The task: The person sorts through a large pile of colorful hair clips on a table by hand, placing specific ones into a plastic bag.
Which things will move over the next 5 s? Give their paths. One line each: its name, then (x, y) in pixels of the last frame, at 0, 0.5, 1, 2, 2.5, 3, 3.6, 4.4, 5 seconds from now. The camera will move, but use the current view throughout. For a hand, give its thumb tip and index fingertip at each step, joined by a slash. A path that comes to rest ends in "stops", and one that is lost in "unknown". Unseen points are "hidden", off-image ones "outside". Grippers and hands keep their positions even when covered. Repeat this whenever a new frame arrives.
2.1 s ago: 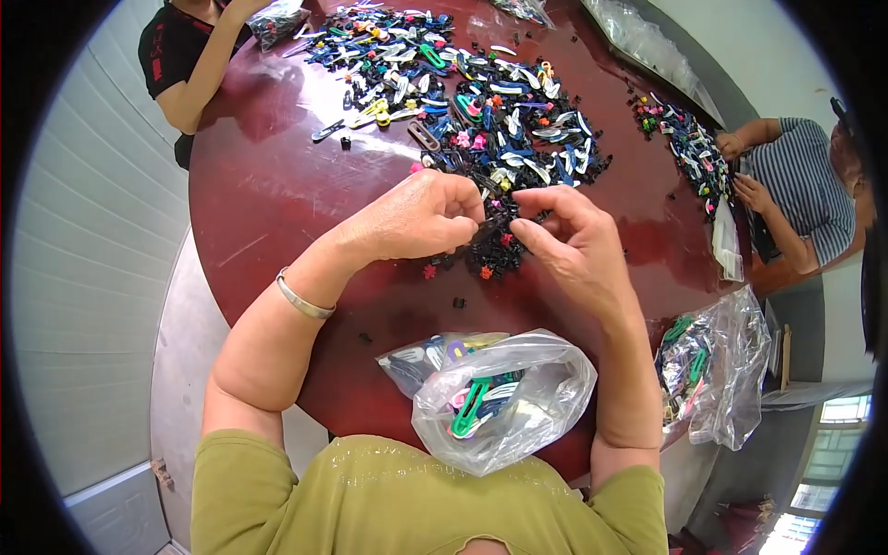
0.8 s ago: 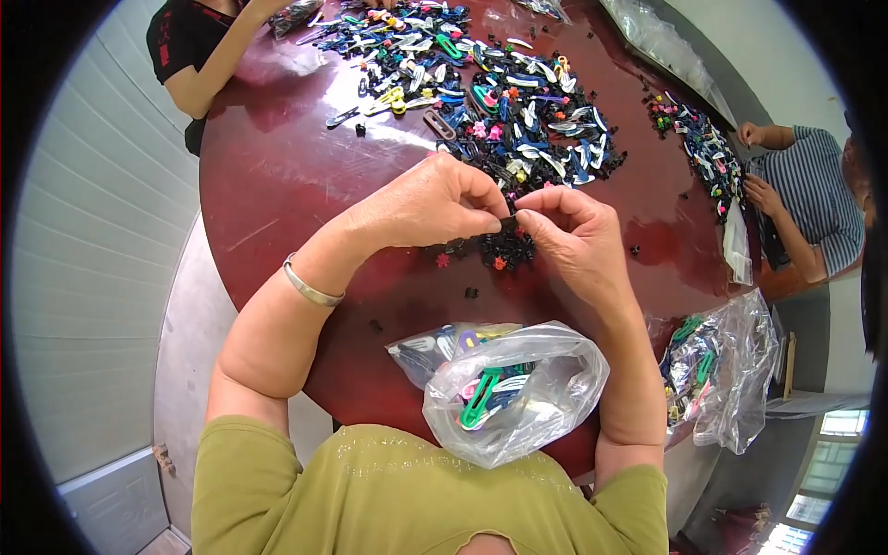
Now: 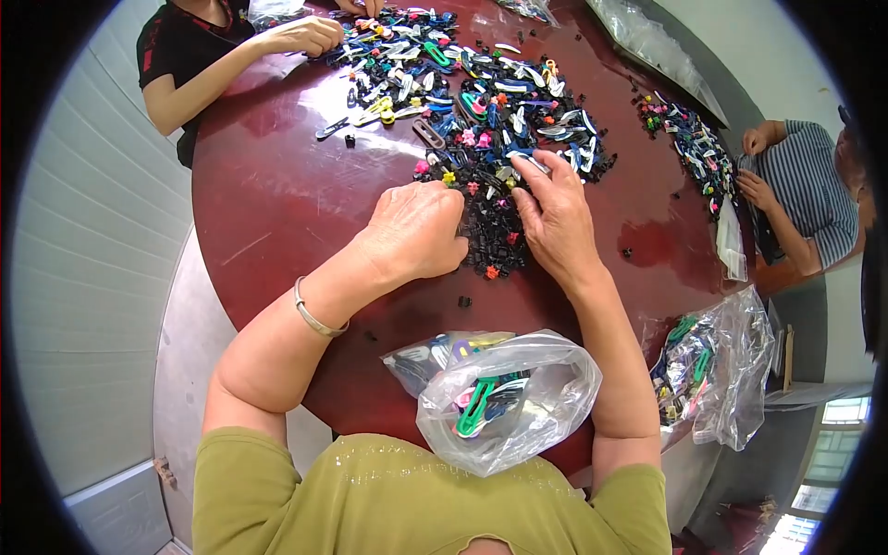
white snap clip: (534, 164) (514, 187) (543, 196) (489, 383) (489, 383) (489, 383) hidden hidden hidden
dark snap clip: hidden hidden hidden hidden (515, 190) (535, 393) hidden hidden hidden
heap of assorted hair clips: (524, 142) (524, 142) (524, 142) (524, 142) (524, 142) (524, 142) (523, 138) (500, 141) (511, 159)
left hand: (451, 238)/(440, 226) (456, 203)/(446, 203) (462, 189)/(463, 186) (462, 180)/(467, 172) (473, 208)/(478, 200) (459, 183)/(462, 177) (443, 167)/(441, 160) (487, 143)/(479, 140) (526, 117)/(531, 116)
right hand: (516, 195)/(516, 166) (517, 198)/(523, 189) (564, 195)/(567, 193) (559, 180)/(562, 183) (532, 203)/(533, 204) (573, 344)/(579, 324) (580, 136)/(618, 134) (507, 118)/(521, 106) (523, 97)/(512, 94)

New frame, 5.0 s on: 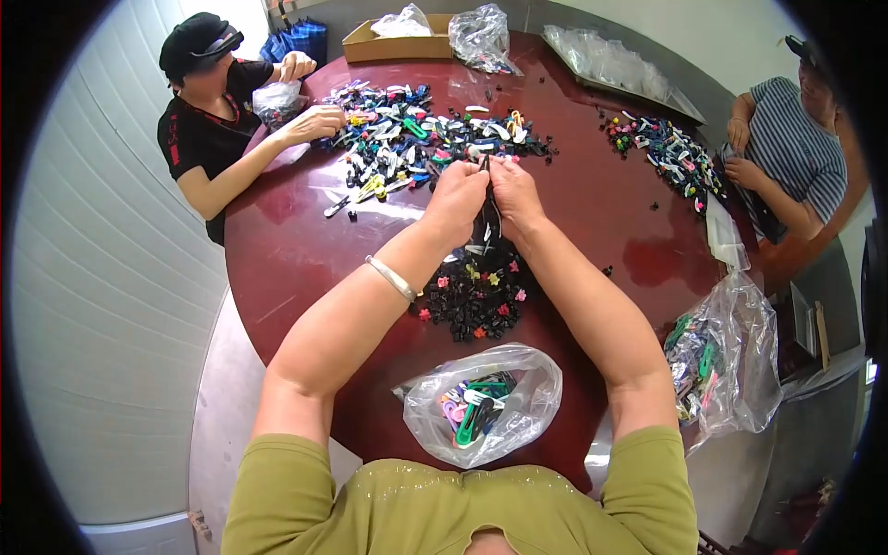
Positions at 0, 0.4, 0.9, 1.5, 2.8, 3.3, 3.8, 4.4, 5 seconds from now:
heap of assorted hair clips: (487, 211) (488, 265) (465, 274) (464, 271) (483, 260) stops
handful of mixed hair clips: hidden (483, 148) (483, 148) (483, 148) (491, 156) (485, 169) (481, 196) (508, 231) (528, 239)
left hand: (487, 172)/(492, 170) (485, 227)/(489, 228) (390, 308)/(388, 303) (417, 325)/(417, 317) (401, 236)/(400, 230) (406, 241)/(406, 232) (409, 239)/(409, 230) (415, 231)/(415, 233) (438, 238)/(438, 231)
right hand: (483, 155)/(475, 154) (485, 198)/(479, 191) (508, 314)/(519, 242) (473, 332)/(468, 266) (466, 152)/(481, 130) (457, 165)/(474, 141) (483, 202)/(478, 186) (526, 279)/(517, 250) (527, 266)/(526, 240)

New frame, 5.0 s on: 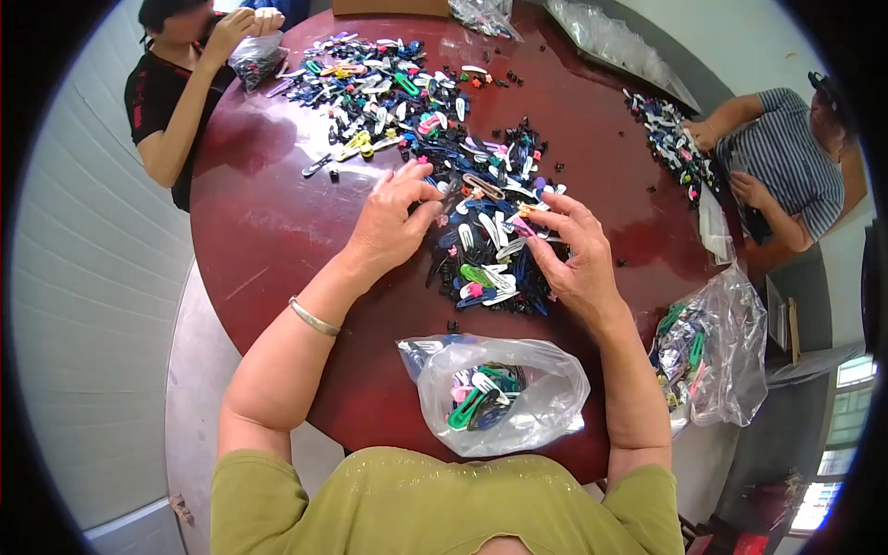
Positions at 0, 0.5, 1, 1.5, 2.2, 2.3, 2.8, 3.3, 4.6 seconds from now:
black snap clip: hidden (504, 254) (533, 387) (492, 389) (492, 389) (492, 389) (492, 389) hidden hidden
lime green snap clip: (476, 276) (476, 276) (476, 276) (476, 276) (478, 283) (478, 283) (586, 295) (474, 389) (474, 389)
white snap clip: hidden hidden hidden hidden hidden hidden (478, 271) (484, 285) (489, 383)
left hand: (433, 205)/(433, 197) (481, 260)/(489, 252) (454, 243)/(453, 233) (460, 245)/(452, 240) (462, 235)/(456, 234) (461, 230)/(455, 230) (400, 192)/(393, 189) (416, 207)/(403, 209) (426, 217)/(412, 218)
right hand: (532, 243)/(534, 215) (510, 267)/(515, 254) (550, 392)/(559, 359) (514, 284)/(523, 278) (501, 291)/(503, 277) (488, 296)/(488, 278) (560, 303)/(574, 285) (517, 286)/(519, 274) (495, 308)/(494, 294)

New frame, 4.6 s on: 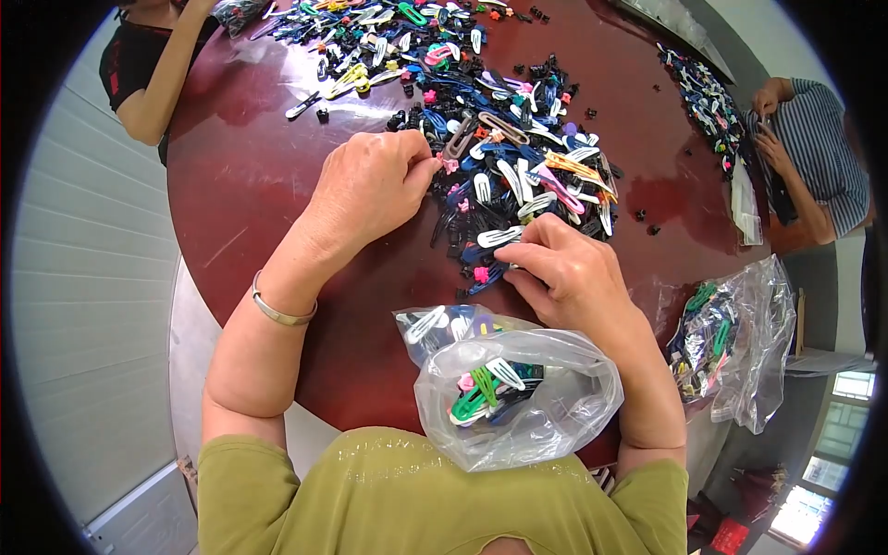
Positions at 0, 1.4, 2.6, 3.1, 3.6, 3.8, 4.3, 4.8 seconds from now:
navy snap clip: (491, 275) (504, 407) (504, 407) (504, 407) hidden hidden hidden hidden
left hand: (431, 162)/(415, 163) (445, 204)/(435, 193) (431, 228)/(420, 215) (435, 210)/(422, 207) (454, 201)/(444, 198) (463, 206)/(456, 200) stops
right hand: (514, 277)/(513, 261) (500, 246)/(502, 227) (553, 272)/(556, 261) (494, 262)/(496, 237) (541, 225)/(547, 216) (536, 242)/(539, 227) (521, 246)/(526, 237) (624, 366)/(621, 361)

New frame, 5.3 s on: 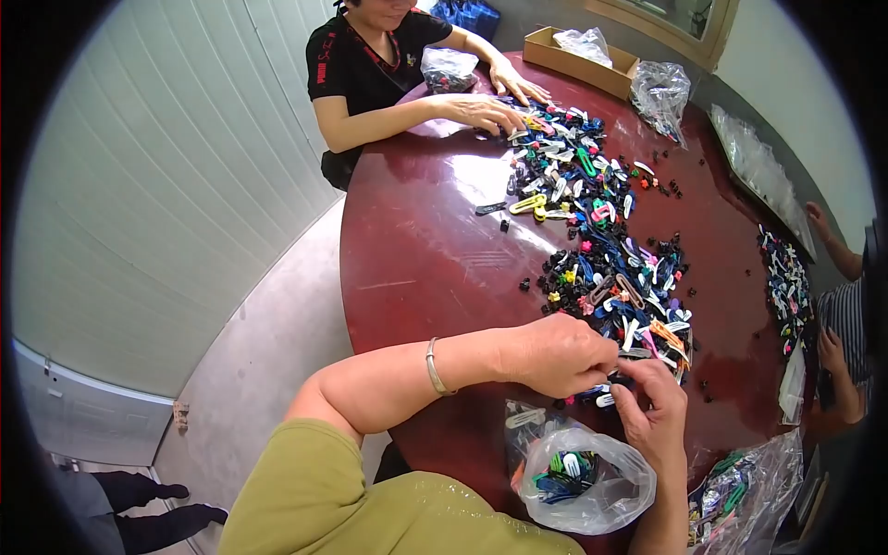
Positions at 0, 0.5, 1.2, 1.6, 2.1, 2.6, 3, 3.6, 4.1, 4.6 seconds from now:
dark snap clip: (620, 375) (602, 487) hidden hidden hidden hidden hidden hidden hidden hidden
white snap clip: hidden hidden hidden (599, 379) (597, 377) (597, 490) (570, 470) stops
black snap clip: hidden hidden hidden hidden hidden hidden (609, 367) (568, 484) (568, 484) hidden
white snap clip: hidden hidden hidden hidden hidden (617, 367) (617, 367) (611, 366) (643, 364) (552, 479)
left hand: (597, 376)/(597, 369) (585, 374)/(584, 359) (577, 381)/(583, 352) (583, 351)/(586, 346) (589, 349)/(592, 344) (594, 342)/(594, 337) (598, 359)/(603, 352) (586, 353)/(588, 339) (583, 353)/(585, 342) (590, 355)/(589, 351)
right hand: (618, 389)/(626, 366) (625, 504)/(632, 481) (613, 380)/(620, 371) (634, 369)/(638, 362) (619, 395)/(620, 389) (636, 458)/(649, 442) (623, 379)/(630, 367) (625, 385)/(629, 373) (643, 379)/(651, 371) (639, 386)/(647, 370)

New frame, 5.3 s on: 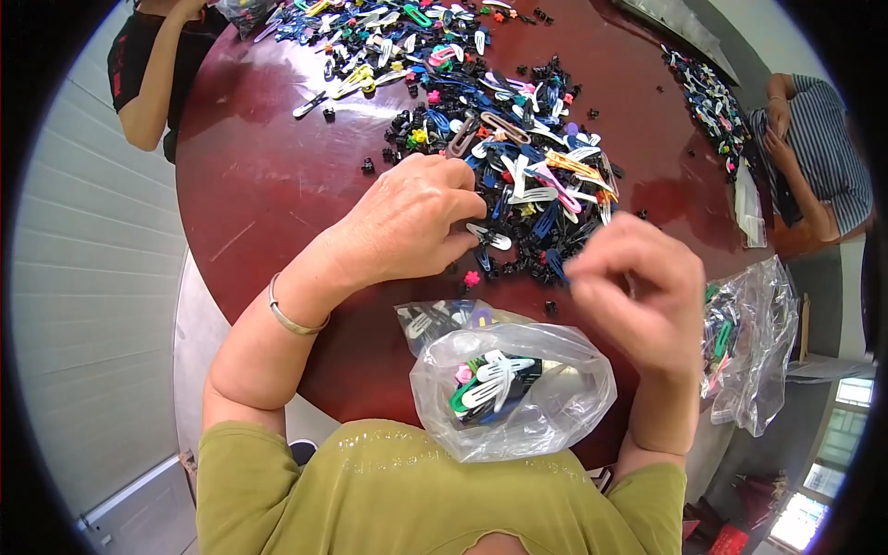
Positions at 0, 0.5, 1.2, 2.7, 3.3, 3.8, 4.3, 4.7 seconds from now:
white snap clip: (490, 237) (486, 236) (497, 208) (505, 390) stops
navy snap clip: hidden (485, 255) (508, 229) (476, 390) stops
navy snap clip: hidden hidden hidden (561, 265) (527, 232) (542, 225) (496, 384) (496, 384)
left hand: (460, 232)/(470, 215) (458, 234)/(466, 221) (462, 200)/(459, 195) (444, 304)/(453, 250) (480, 249)/(467, 229) (488, 229)/(484, 212) (487, 219)/(494, 200) (484, 229)/(498, 207)
right hand: (571, 294)/(573, 277) (492, 275)/(506, 265) (538, 242)/(546, 240) (592, 291)/(611, 281) (549, 249)/(566, 244) (566, 231)/(569, 215) (599, 329)/(614, 307) (592, 265)/(609, 263)

